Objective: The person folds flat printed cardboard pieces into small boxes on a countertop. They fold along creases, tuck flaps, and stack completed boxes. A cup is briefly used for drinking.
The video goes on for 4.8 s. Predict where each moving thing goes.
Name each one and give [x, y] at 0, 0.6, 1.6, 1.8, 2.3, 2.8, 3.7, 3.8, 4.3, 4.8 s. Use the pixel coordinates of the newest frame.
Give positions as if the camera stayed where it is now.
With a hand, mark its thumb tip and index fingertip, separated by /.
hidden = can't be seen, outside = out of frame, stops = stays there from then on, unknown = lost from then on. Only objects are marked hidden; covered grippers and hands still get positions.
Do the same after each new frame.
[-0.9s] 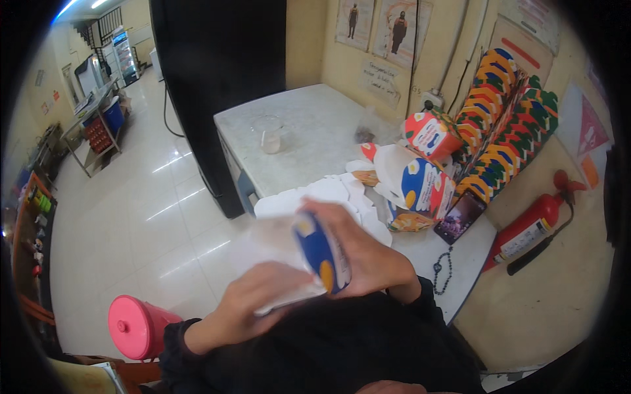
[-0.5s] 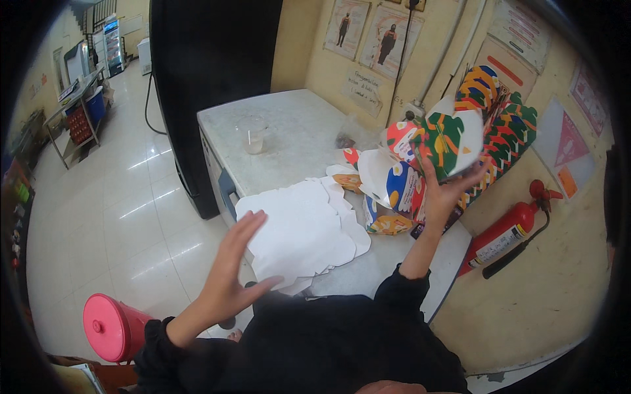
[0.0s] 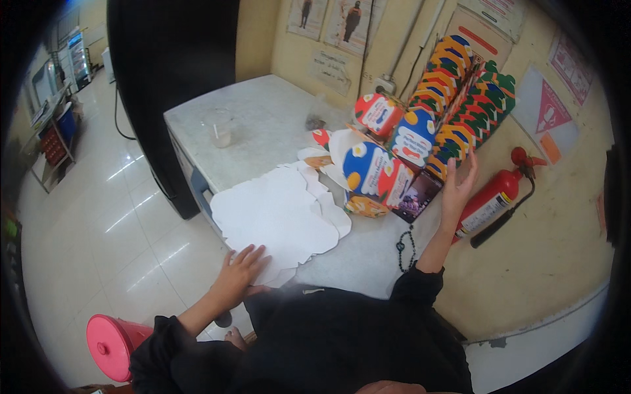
flat cardboard box blank, printed with white back: [270, 221] [279, 221] [302, 217] [298, 228] [302, 228] [300, 225] [280, 277] [279, 291] [272, 218] [270, 214]
left hand: [267, 292]/[268, 258] [256, 263]/[263, 252] [253, 271]/[260, 262] [244, 273]/[252, 264] [246, 278]/[251, 272] [232, 265]/[231, 263] [151, 295]/[234, 270] [170, 261]/[240, 243] [204, 282]/[190, 228] [204, 303]/[193, 242]
right hand: [448, 160]/[472, 152] [452, 186]/[486, 185] [312, 259]/[305, 252] [397, 196]/[410, 179] [424, 184]/[469, 171] [472, 168]/[505, 168] [266, 322]/[262, 235] [265, 330]/[246, 246] [212, 282]/[213, 188] [234, 293]/[231, 199]

